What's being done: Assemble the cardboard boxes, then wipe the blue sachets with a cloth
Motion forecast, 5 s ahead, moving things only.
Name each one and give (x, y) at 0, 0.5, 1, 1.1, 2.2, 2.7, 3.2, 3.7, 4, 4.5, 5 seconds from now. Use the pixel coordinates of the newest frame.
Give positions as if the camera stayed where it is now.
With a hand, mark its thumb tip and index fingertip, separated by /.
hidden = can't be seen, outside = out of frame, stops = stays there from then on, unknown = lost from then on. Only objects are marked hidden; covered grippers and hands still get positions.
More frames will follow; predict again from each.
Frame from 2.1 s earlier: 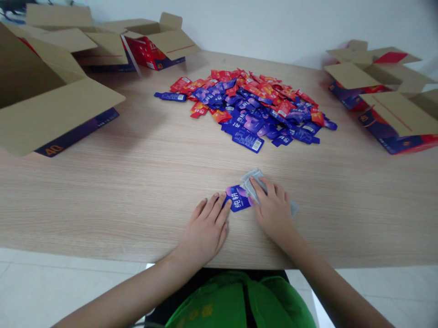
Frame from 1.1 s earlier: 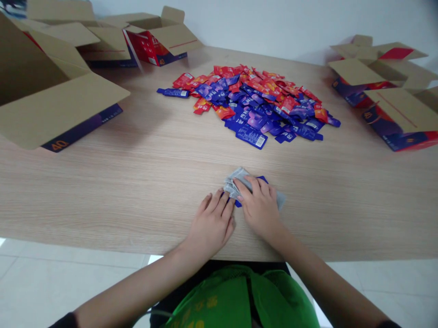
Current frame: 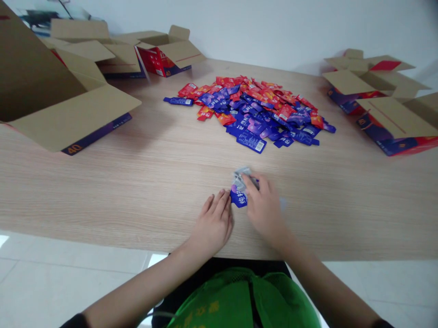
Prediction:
grey cloth: (250, 181) (247, 187) (271, 187) (274, 187) (261, 183) (267, 174) (245, 183) (277, 183) (258, 176) (251, 183) (278, 184)
blue sachet: (240, 195) (242, 197) (247, 192) (248, 192) (243, 194) (247, 192) (235, 196) (249, 191) (245, 192) (237, 198) (251, 191)
right hand: (251, 190)/(242, 175) (242, 196)/(234, 181) (271, 195)/(262, 179) (275, 195)/(266, 179) (254, 189)/(252, 174) (266, 180)/(261, 165) (239, 190)/(235, 175) (272, 186)/(270, 174) (258, 184)/(253, 171) (244, 193)/(242, 178) (276, 189)/(273, 176)

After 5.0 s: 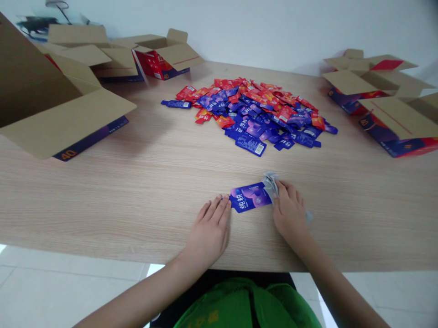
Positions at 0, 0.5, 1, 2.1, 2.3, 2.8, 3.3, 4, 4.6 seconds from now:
grey cloth: (279, 190) (237, 190) (272, 188) (260, 187) (271, 188) (245, 182) (262, 187) (241, 183) (252, 187)
blue sachet: (250, 197) (262, 190) (247, 198) (241, 199) (246, 197) (237, 199) (244, 198) (233, 201) (237, 201)
right hand: (276, 194)/(273, 181) (229, 198)/(226, 183) (265, 194)/(265, 179) (252, 193)/(251, 179) (267, 195)/(266, 179) (247, 190)/(242, 172) (257, 194)/(254, 177) (240, 192)/(234, 175) (246, 194)/(245, 177)

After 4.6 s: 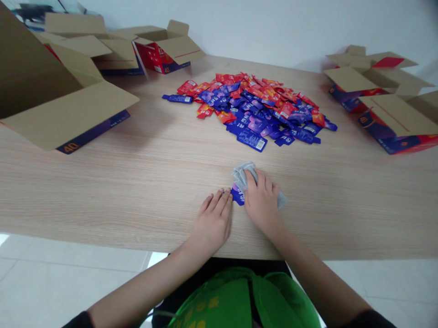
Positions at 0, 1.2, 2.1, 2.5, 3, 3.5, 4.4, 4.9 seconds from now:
grey cloth: (253, 181) (242, 180) (275, 173) (242, 180) (271, 181) (248, 173) (272, 183) (238, 182)
blue sachet: (239, 194) (263, 181) (251, 190) (264, 180) (249, 191) (240, 193) (249, 191) (263, 185)
right hand: (247, 188)/(246, 171) (236, 186)/(234, 170) (274, 176)/(271, 164) (233, 186)/(231, 172) (268, 184)/(266, 170) (251, 179)/(244, 166) (271, 186)/(268, 172) (233, 187)/(228, 173)

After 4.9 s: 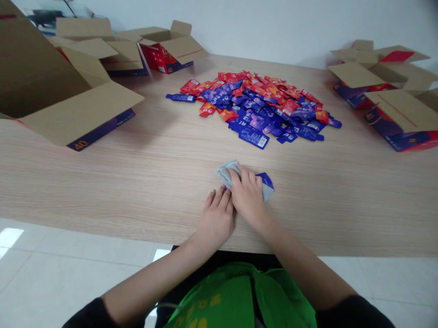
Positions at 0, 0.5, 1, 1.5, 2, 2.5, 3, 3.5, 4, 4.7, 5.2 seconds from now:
grey cloth: (240, 179) (256, 177) (275, 177) (241, 178) (251, 177) (275, 178) (238, 179) (256, 177) (276, 176) (248, 178) (277, 181)
blue sachet: (264, 181) (241, 190) (251, 187) (265, 180) (238, 191) (251, 187) (265, 182) (242, 190) (251, 187) (237, 192) (250, 187)
right hand: (234, 183)/(229, 169) (250, 182)/(248, 168) (272, 181)/(269, 167) (233, 182)/(230, 168) (245, 182)/(243, 167) (274, 181)/(271, 167) (232, 181)/(228, 168) (253, 182)/(251, 167) (276, 178)/(270, 166) (242, 183)/(243, 168) (273, 184)/(272, 170)

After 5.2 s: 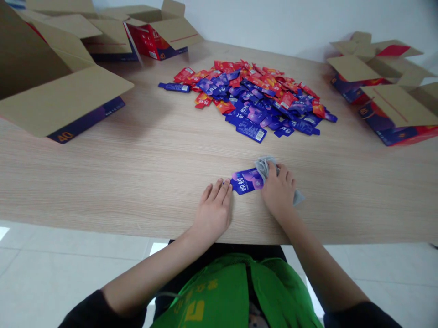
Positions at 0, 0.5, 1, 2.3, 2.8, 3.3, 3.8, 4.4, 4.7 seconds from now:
grey cloth: (274, 175) (243, 166) (249, 171) (244, 170) (265, 171) (251, 171) (281, 177) stops
blue sachet: (248, 181) (235, 185) (236, 185) (233, 182) (245, 181) (239, 183) (253, 179) (232, 175) (223, 179)
left hand: (225, 205)/(231, 187) (227, 204)/(232, 187) (226, 205)/(232, 187) (226, 204)/(231, 187) (225, 205)/(231, 187) (225, 205)/(231, 187) (236, 182)/(255, 180) (235, 180)/(226, 165) (222, 184)/(223, 166)
right hand: (270, 178)/(269, 164) (245, 172)/(240, 158) (241, 175)/(243, 162) (236, 174)/(234, 160) (259, 174)/(258, 159) (253, 177)/(246, 162) (280, 177)/(276, 165) (281, 182)/(277, 169) (282, 179)/(279, 167)

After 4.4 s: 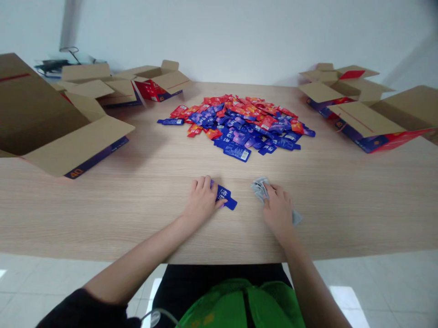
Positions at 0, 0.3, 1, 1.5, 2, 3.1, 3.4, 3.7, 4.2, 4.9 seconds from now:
grey cloth: (269, 196) (270, 194) (231, 195) (237, 193) (235, 194) (231, 192) (236, 192) (224, 191) (237, 190) (240, 206)
blue sachet: (222, 194) (214, 199) (217, 197) stops
left hand: (225, 200)/(216, 186) (213, 204)/(214, 187) (218, 204)/(215, 187) stops
right hand: (269, 197)/(264, 185) (269, 195)/(266, 183) (228, 194)/(222, 182) (234, 191)/(228, 179) (232, 194)/(226, 182) (230, 195)/(226, 180) (234, 190)/(229, 176) (224, 191)/(219, 177) (237, 188)/(232, 174) (238, 202)/(230, 192)

